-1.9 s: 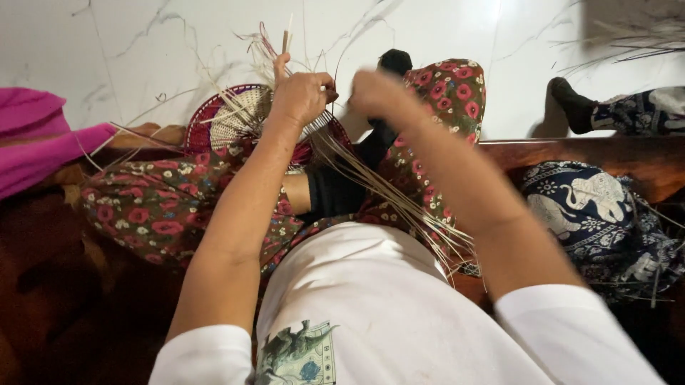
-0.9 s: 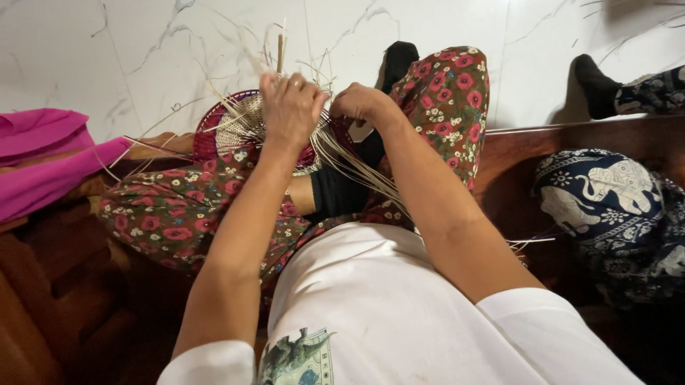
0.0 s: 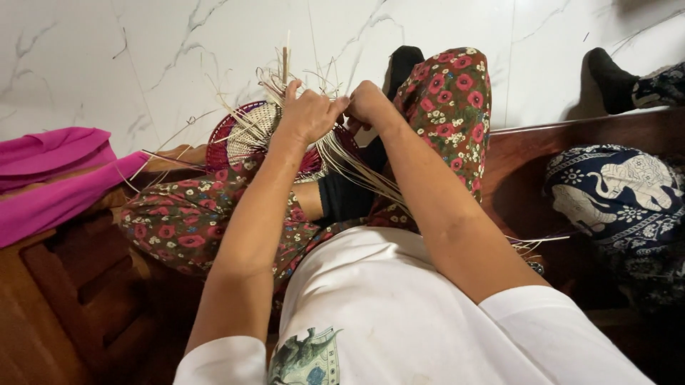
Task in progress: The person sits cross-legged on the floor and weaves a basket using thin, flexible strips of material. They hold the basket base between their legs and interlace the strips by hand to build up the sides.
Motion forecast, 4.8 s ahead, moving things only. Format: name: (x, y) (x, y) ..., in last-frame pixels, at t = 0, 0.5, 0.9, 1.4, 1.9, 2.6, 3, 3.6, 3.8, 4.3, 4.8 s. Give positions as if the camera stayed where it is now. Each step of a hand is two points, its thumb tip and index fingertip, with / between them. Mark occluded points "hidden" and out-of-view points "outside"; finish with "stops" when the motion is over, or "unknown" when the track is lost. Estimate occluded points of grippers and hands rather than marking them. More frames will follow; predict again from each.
red and cream woven basket with loose strips: (280, 142) (277, 139) (277, 138) (278, 141) (276, 140) (276, 143) (269, 137) (254, 138) (252, 138) (252, 143) (252, 145)
left hand: (351, 95)/(329, 121) (328, 117)/(317, 122) (353, 86)/(369, 79) (343, 92)/(323, 121) (332, 113)/(330, 125) (340, 91)/(319, 118) (321, 114)/(316, 119) (299, 122)/(290, 116) (308, 130)/(300, 132) (298, 141)/(303, 138) (293, 142)/(303, 140)
right hand: (343, 111)/(346, 118) (338, 121)/(334, 119) (334, 115)/(338, 114) (339, 115)/(344, 114) (331, 125)/(332, 124) (344, 112)/(343, 118) (338, 121)/(332, 118) (316, 129)/(318, 124) (316, 128)/(315, 124) (310, 135)/(302, 115) (305, 147)/(301, 129)

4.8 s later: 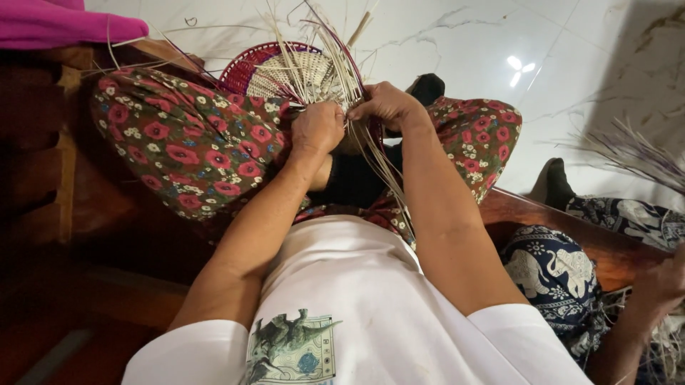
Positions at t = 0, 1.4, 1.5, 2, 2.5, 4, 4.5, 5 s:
left hand: (342, 114)/(347, 116) (68, 63)/(56, 93) (91, 58)/(106, 56) (342, 106)/(345, 96) (333, 110)/(342, 105) (334, 103)/(336, 99) (333, 109)/(339, 99) (337, 108)/(343, 98)
right hand: (353, 125)/(353, 106) (373, 105)/(380, 78) (381, 123)/(381, 95) (352, 57)/(360, 63) (334, 112)/(346, 109) (336, 99)/(350, 101) (335, 97)/(350, 90) (339, 87)/(350, 87)

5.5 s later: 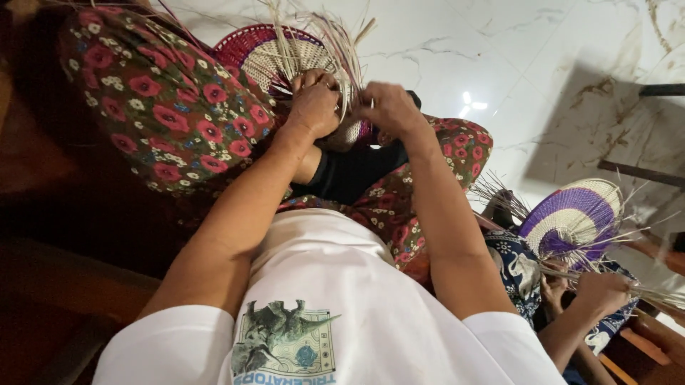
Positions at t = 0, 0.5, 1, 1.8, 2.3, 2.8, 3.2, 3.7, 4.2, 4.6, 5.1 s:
red and cream woven basket with loose strips: (291, 84) (292, 82) (293, 79) (292, 79) (291, 78) (292, 79) (291, 76) (295, 76) (296, 78) (303, 85) (313, 87)
left hand: (333, 113)/(337, 103) (335, 109)/(338, 103) (335, 108)/(340, 104) (334, 111)/(340, 113) (340, 99)/(339, 102) (343, 105)/(344, 108) (340, 103)/(336, 106) (336, 106)/(334, 100) (344, 107)/(338, 105) (348, 104)/(340, 104) (345, 112)/(337, 109)
right hand: (353, 112)/(361, 109) (349, 116)/(362, 118) (357, 96)/(357, 98) (363, 90)/(362, 94) (358, 113)/(360, 113) (355, 95)/(360, 97) (363, 114)/(356, 109) (364, 102)/(363, 102) (361, 104)/(365, 99) (365, 110)/(366, 109) (378, 105)/(376, 108)

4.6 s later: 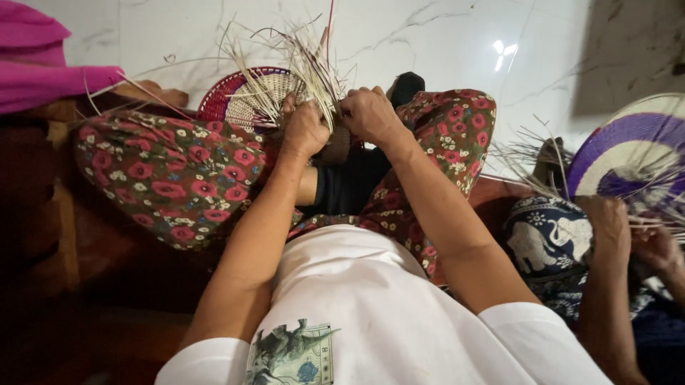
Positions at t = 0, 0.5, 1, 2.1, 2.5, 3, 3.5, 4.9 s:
red and cream woven basket with loose strips: (278, 114) (287, 112) (292, 110) (293, 108) (295, 110) (292, 111) stops
left hand: (327, 115)/(321, 118) (328, 122)/(322, 122) (330, 117)/(328, 118) (328, 121)/(322, 117) (346, 115)/(334, 117) (330, 117)/(324, 115) stops
right hand: (342, 116)/(344, 114) (348, 109)/(348, 113) (352, 119)/(354, 113) (355, 99)/(359, 100) (359, 109)/(357, 108) (354, 104)/(354, 102) stops

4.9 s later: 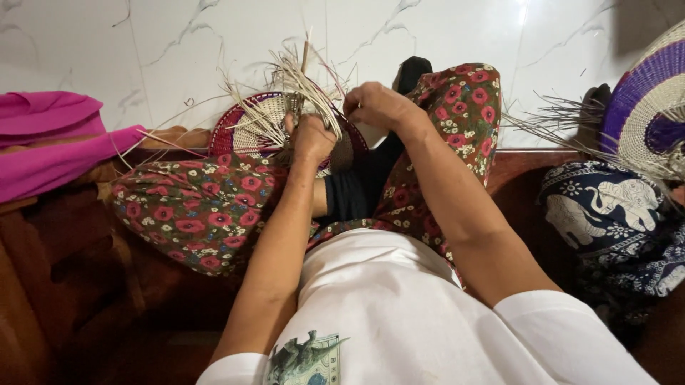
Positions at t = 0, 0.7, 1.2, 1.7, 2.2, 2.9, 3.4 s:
left hand: (331, 130)/(323, 134) (329, 112)/(328, 136) (326, 128)/(326, 130) (334, 133)/(327, 135) (323, 136)/(320, 128) (325, 120)/(332, 133) (329, 100)/(322, 109)
right hand: (351, 118)/(344, 116) (346, 128)/(350, 128) (334, 111)/(339, 108) (346, 130)/(342, 126) (345, 114)/(334, 110) (322, 147)/(343, 115) (330, 66)/(341, 78)

